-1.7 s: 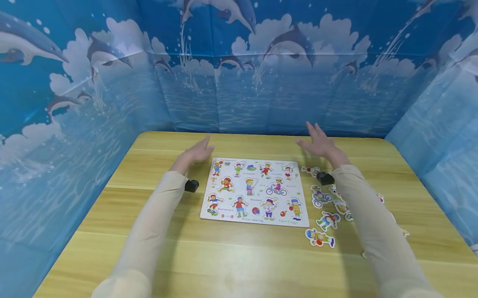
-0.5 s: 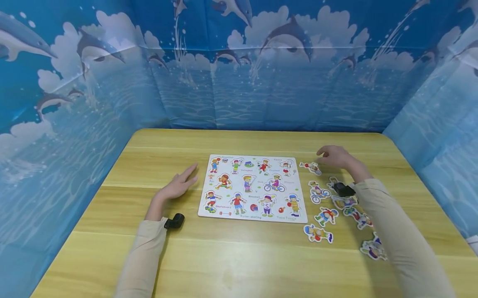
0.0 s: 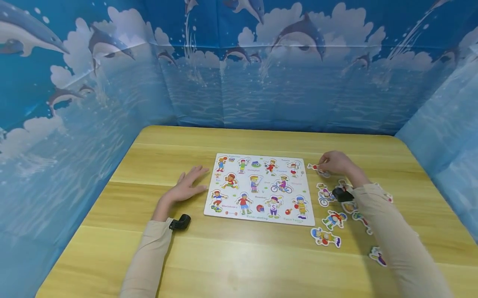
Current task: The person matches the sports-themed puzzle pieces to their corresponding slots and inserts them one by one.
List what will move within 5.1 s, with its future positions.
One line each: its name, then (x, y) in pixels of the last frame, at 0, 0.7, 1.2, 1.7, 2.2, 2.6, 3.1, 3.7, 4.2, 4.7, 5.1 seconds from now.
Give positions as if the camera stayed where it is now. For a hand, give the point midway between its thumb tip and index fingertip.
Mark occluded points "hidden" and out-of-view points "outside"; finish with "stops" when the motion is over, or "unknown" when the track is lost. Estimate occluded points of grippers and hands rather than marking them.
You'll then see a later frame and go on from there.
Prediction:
tennis player puzzle piece: (318, 169) (318, 169) (319, 170) (318, 168) (318, 167) (315, 165) (313, 165) (311, 166) (305, 168) (298, 169) (295, 168)
right hand: (326, 167) (326, 170) (329, 169) (330, 169) (329, 169) (326, 166) (322, 165) (320, 165) (312, 166) (305, 167) (302, 167)

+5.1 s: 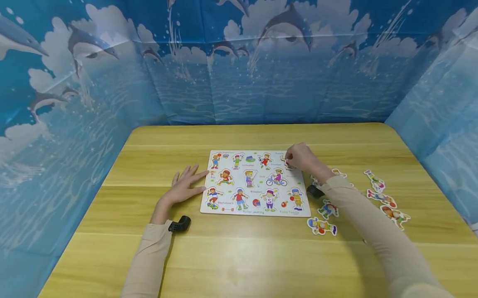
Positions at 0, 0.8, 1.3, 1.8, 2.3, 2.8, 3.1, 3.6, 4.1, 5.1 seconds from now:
cyclist puzzle piece: (317, 183) (317, 183) (317, 183) (317, 183) (317, 183) (317, 183) (323, 184) (324, 182) (312, 179) (285, 176)
right hand: (294, 160) (294, 158) (308, 161) (320, 170) (326, 179) (326, 184) (327, 184) (327, 183) (316, 181) (293, 176)

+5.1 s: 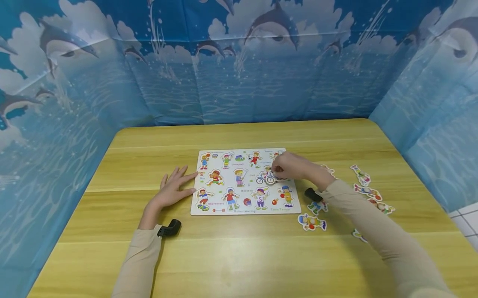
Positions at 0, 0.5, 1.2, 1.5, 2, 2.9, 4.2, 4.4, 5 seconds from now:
right hand: (283, 175) (277, 174) (272, 176) (272, 176) (272, 177) (305, 183) (323, 199) (324, 203) (325, 205)

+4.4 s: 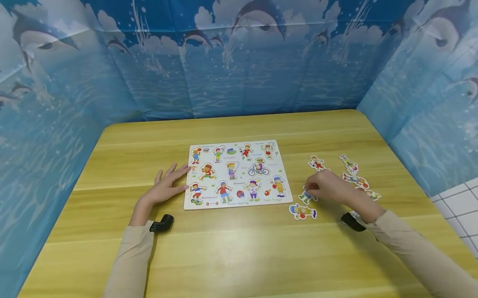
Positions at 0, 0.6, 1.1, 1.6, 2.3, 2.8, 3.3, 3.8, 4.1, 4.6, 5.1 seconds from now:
roller skater puzzle piece: (309, 195) (308, 194) (306, 190) (293, 185) (271, 185) (255, 187) (245, 188) (232, 192) (227, 193) stops
right hand: (314, 193) (315, 194) (314, 189) (301, 183) (277, 182) (264, 185) (251, 187) (237, 189) (233, 190) stops

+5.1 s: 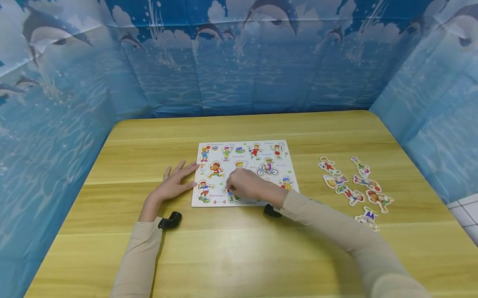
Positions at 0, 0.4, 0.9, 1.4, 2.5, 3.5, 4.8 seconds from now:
table tennis player puzzle piece: (310, 214) (310, 214) (310, 214) (310, 214) (310, 214) (314, 217) (306, 201)
right hand: (238, 189) (248, 180) (278, 183) (306, 197) (320, 216) (320, 218) (312, 201)

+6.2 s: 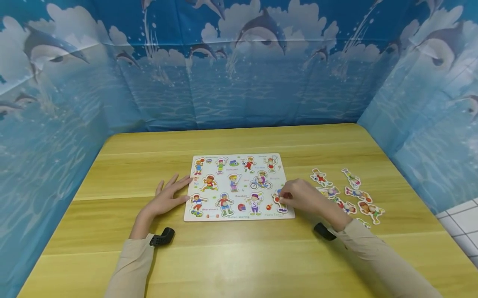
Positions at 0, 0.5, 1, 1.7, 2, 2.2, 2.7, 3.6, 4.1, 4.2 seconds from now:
right hand: (287, 199) (286, 199) (286, 200) (306, 186) (318, 180) (321, 179) (326, 176) stops

